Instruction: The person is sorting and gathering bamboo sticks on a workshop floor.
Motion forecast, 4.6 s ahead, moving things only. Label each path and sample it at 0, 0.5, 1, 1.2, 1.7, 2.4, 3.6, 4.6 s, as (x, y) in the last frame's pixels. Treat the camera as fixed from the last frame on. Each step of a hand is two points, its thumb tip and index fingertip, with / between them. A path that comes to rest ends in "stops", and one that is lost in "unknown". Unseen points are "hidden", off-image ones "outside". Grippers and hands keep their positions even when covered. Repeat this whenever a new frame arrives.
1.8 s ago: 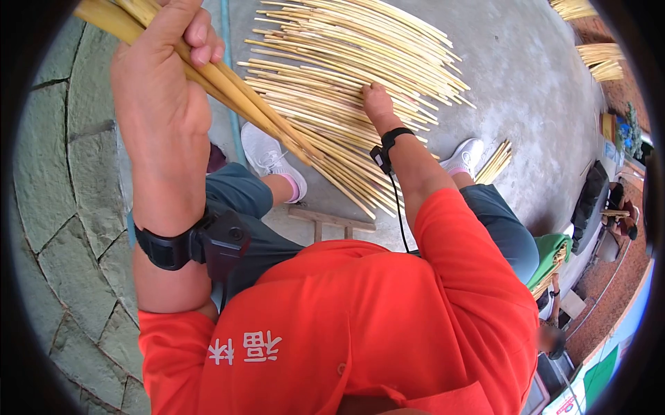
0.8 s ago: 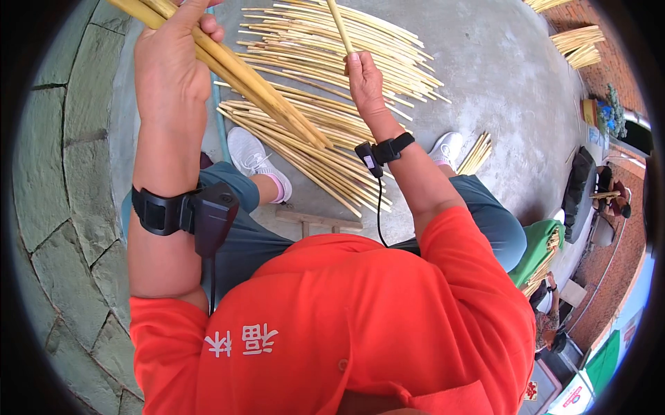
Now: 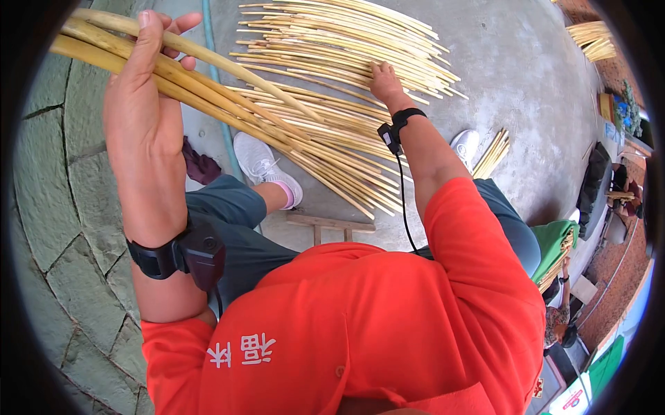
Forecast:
bundle of bamboo sticks: (187, 87) (186, 95) (187, 92) (187, 89) (188, 84) (194, 95) (201, 76) (194, 83)
pale bamboo stick: (213, 58) (210, 68) (208, 64) (210, 63) (209, 55) (216, 74) (211, 73) (205, 77)
yellow bamboo stick: hidden hidden hidden hidden hidden (282, 18) (217, 60) (208, 63)
left hand: (149, 10)/(167, 17) (137, 23)/(155, 28) (142, 20)/(159, 27) (149, 18)/(167, 24) (150, 17)/(168, 24) (175, 10)/(186, 13) (161, 15)/(178, 19) (179, 11)/(180, 16)
right hand: (364, 79)/(369, 61) (351, 115)/(358, 95) (340, 120)/(342, 102) (359, 92)/(361, 78) (370, 83)/(369, 80) (323, 67)/(322, 75) (363, 82)/(368, 76) (362, 68)/(365, 68)

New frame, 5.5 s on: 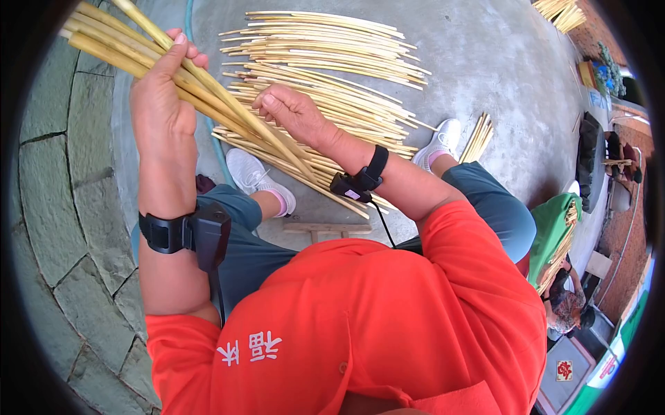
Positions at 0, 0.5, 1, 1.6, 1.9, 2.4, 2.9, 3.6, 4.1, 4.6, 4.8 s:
bundle of bamboo sticks: (197, 89) (188, 83) (192, 80) (196, 76) (189, 80) (208, 65) (251, 43) (327, 108) (191, 62) (187, 56) (184, 62)
yellow bamboo stick: (213, 85) (200, 77) (203, 75) (206, 72) (202, 75) hidden hidden hidden hidden hidden hidden
pair of bamboo sticks: hidden hidden hidden hidden (334, 75) (297, 35) (305, 55) hidden hidden hidden hidden
loose pile of bamboo sticks: (327, 47) (324, 43) (325, 42) (359, 47) stops
right hand: (268, 94)/(264, 101) (329, 68)/(334, 55) (334, 74)/(332, 66) (340, 73)/(343, 67) (337, 78)/(343, 73) (309, 57)/(302, 75) (314, 108)/(323, 110) (299, 145)/(303, 128) (435, 98)/(401, 89) (397, 91)/(343, 88) (388, 92)/(342, 89)

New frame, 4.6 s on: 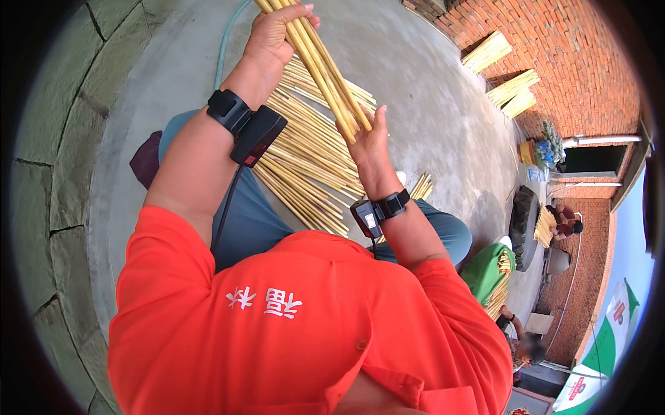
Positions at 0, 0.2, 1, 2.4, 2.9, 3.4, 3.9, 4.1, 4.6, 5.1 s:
bundle of bamboo sticks: (303, 36) (303, 37) (297, 46) (311, 34) (360, 57) (506, 227) (429, 232) (413, 216) (402, 212) (403, 213)
left hand: (306, 9)/(304, 13) (302, 5)/(299, 8) (298, 5)/(298, 11) (340, 35)/(333, 35) (383, 42)/(386, 36) (363, 61)/(359, 52) (233, 49)/(230, 35) (183, 89)/(175, 75) (165, 98)/(147, 96) (160, 100)/(139, 103)
right hand: (384, 104)/(352, 100) (380, 102)/(353, 99) (353, 114)/(355, 111) (334, 134)/(336, 108) (381, 144)/(382, 126) (480, 239)/(483, 238) (403, 253)/(404, 255) (392, 244)/(396, 245) (375, 230)/(381, 234) (380, 232)/(384, 233)

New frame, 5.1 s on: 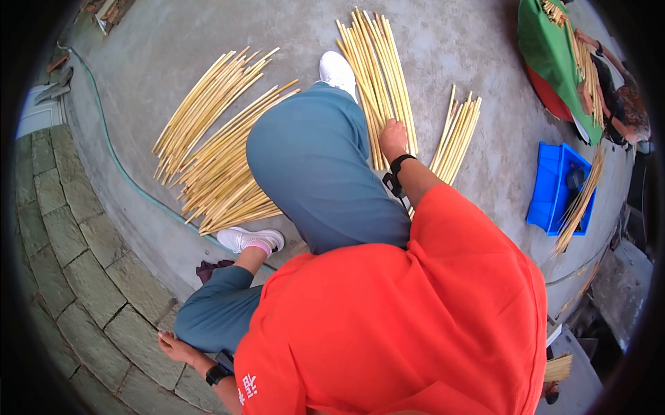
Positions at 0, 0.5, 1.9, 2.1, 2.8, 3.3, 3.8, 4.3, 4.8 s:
bundle of bamboo sticks: (384, 81) (384, 84) (358, 40) stops
thin bamboo stick: hidden hidden hidden hidden hidden hidden (249, 150) (226, 160) hidden
left hand: (159, 330)/(160, 331) (157, 328)/(159, 328) (142, 362)/(136, 354) (133, 335)/(128, 326) (127, 281)/(128, 274) (121, 289)/(121, 280) (122, 285)/(121, 275) (123, 275)/(123, 265) (123, 271)/(123, 260)
right hand: (384, 127)/(390, 122) (395, 128)/(395, 123) (417, 64)/(416, 63) (393, 19)/(391, 17) (250, 215)/(250, 207) (272, 198)/(276, 195) (277, 198)/(280, 199) (249, 166)/(248, 156) (249, 195)/(233, 184)

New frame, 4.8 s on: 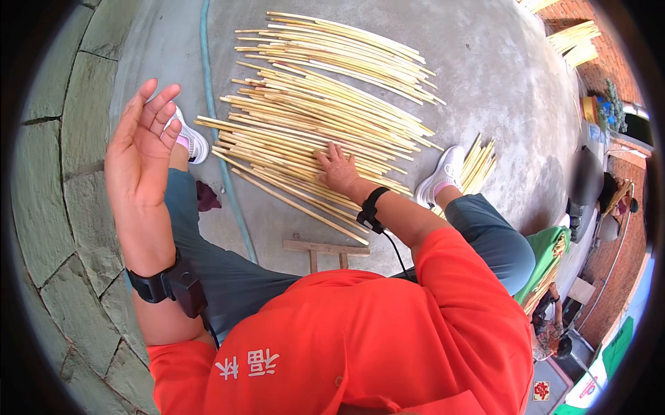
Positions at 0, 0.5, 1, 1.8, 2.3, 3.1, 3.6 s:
loose pile of bamboo sticks: (348, 54) (334, 38) (328, 45) (317, 72) (325, 82) stops
yellow bamboo stick: hidden hidden hidden (329, 60) (333, 64) (345, 111) (345, 111)
left hand: (139, 98)/(155, 81) (120, 113)/(134, 96) (140, 100)/(157, 88) (143, 108)/(164, 94) (142, 106)/(162, 91) (159, 101)/(179, 82) (146, 111)/(163, 92)
right hand: (322, 171)/(318, 146) (371, 54)/(376, 40) (367, 43)/(370, 38) (368, 84)/(372, 84) (355, 98)/(369, 92) (392, 137)/(395, 142) (387, 153)/(390, 143)

